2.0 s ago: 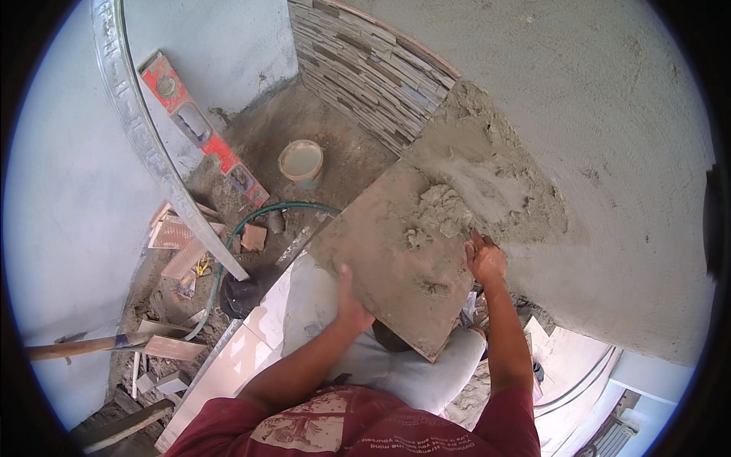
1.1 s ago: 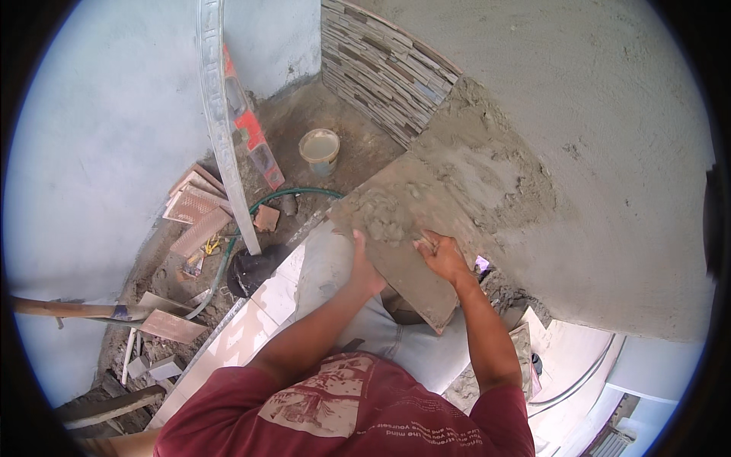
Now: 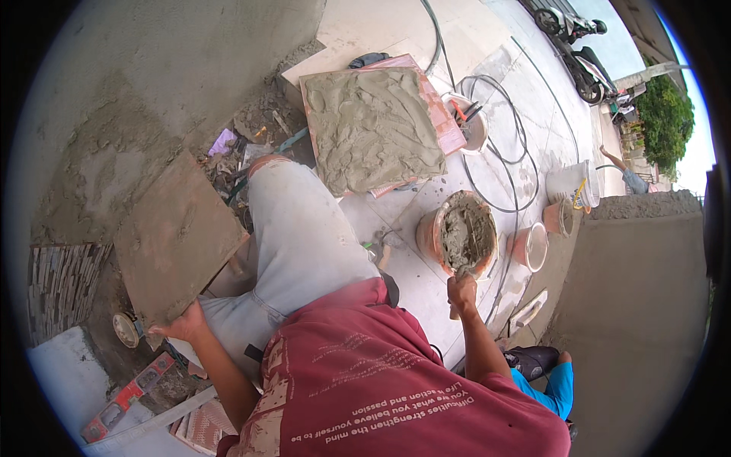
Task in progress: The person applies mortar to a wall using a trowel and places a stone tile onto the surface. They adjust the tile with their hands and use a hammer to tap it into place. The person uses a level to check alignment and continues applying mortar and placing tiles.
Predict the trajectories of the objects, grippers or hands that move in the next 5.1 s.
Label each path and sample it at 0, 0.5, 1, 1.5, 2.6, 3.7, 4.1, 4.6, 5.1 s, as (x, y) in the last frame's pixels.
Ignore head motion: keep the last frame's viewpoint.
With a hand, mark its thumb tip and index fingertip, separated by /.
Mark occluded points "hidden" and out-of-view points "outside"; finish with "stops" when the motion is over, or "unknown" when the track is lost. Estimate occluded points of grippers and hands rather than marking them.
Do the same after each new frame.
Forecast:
stone-pattern wall tile: (177, 238) (174, 245) (163, 263) (152, 264) (166, 274) (162, 263) (167, 251) (178, 243) (178, 242)
wooden-handled trowel: (466, 257) (452, 268) (220, 170) (175, 296) (150, 250) (157, 195) (239, 129) (498, 213) (446, 274)
left hand: (145, 329)/(149, 290) (155, 332)/(155, 292) (162, 336)/(154, 288) (170, 317)/(161, 281) (171, 308)/(162, 281) (168, 312)/(163, 285) (164, 312)/(158, 282) (163, 308)/(165, 289) (166, 310)/(168, 287)
right hand: (449, 273)/(454, 279) (426, 280)/(434, 281) (232, 166)/(245, 160) (181, 294)/(195, 280) (145, 247)/(155, 234) (157, 195)/(171, 186) (252, 124)/(269, 127) (471, 248)/(480, 241) (421, 297)/(423, 300)

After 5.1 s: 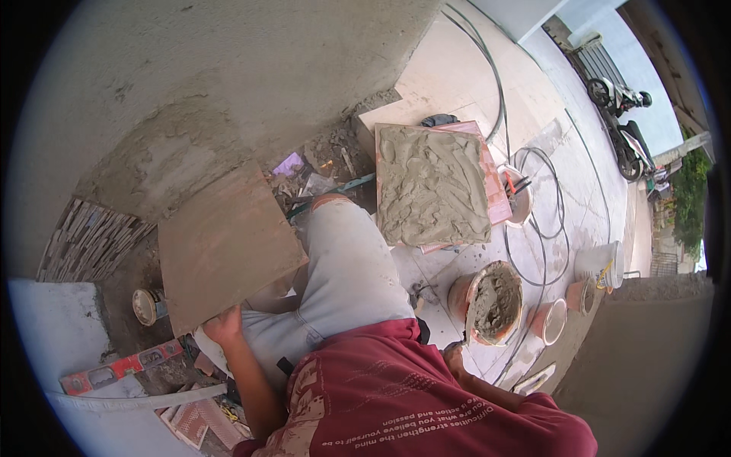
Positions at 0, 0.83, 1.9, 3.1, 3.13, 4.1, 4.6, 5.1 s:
stone-pattern wall tile: (226, 246) (211, 250) outside (221, 438) (217, 433) (200, 431) (186, 451) (186, 451)
wooden-handled trowel: (468, 334) hidden (307, 134) (306, 167) (302, 171) (217, 257) (92, 187) (58, 202)
left hand: (196, 304)/(204, 283) (221, 269)/(213, 255) outside outside/(230, 451) outside/(230, 452) outside (151, 371)/(160, 349) (56, 247)/(81, 252)
right hand: (441, 351)/(442, 354) (414, 222)/(419, 215) (322, 149)/(319, 160) (332, 191)/(337, 199) (329, 194)/(335, 203) (253, 278)/(248, 256) (107, 207)/(111, 179) (73, 215)/(74, 194)

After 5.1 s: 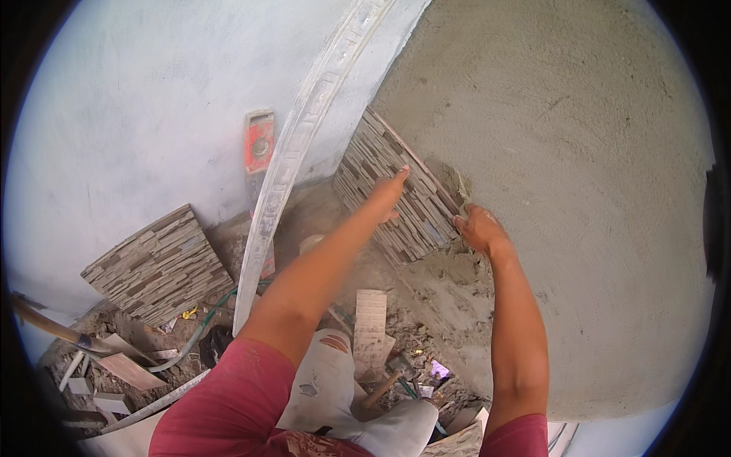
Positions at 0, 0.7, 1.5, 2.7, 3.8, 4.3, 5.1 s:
stone-pattern wall tile: (394, 192) (390, 195) (365, 244) outside (150, 342) (160, 303) (163, 268)
wooden-handled trowel: (461, 194) (450, 224) (445, 426) (476, 372) (466, 408) (461, 401) (432, 360)
left hand: (409, 165)/(384, 181) (416, 159)/(380, 167) (384, 250)/(378, 242) unknown
right hand: (454, 221)/(463, 216) (437, 243)/(450, 241) (418, 447)/(430, 449) (462, 382)/(459, 377) (450, 421)/(443, 417) (441, 419)/(437, 418) (424, 390)/(432, 384)

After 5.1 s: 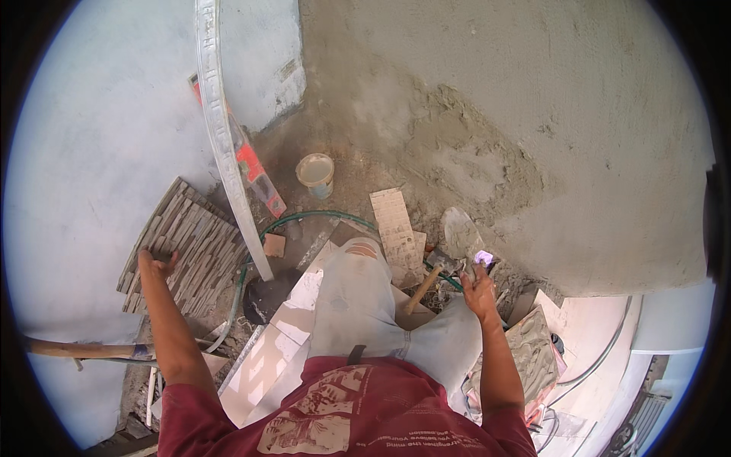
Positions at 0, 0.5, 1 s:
wooden-handled trowel: (463, 242) (428, 184) (417, 169)
left hand: (146, 249)/(157, 253) (134, 238)/(125, 246) (323, 316)/(304, 302)
right hand: (464, 277)/(472, 270) (441, 212)/(449, 202) (427, 192)/(435, 185)

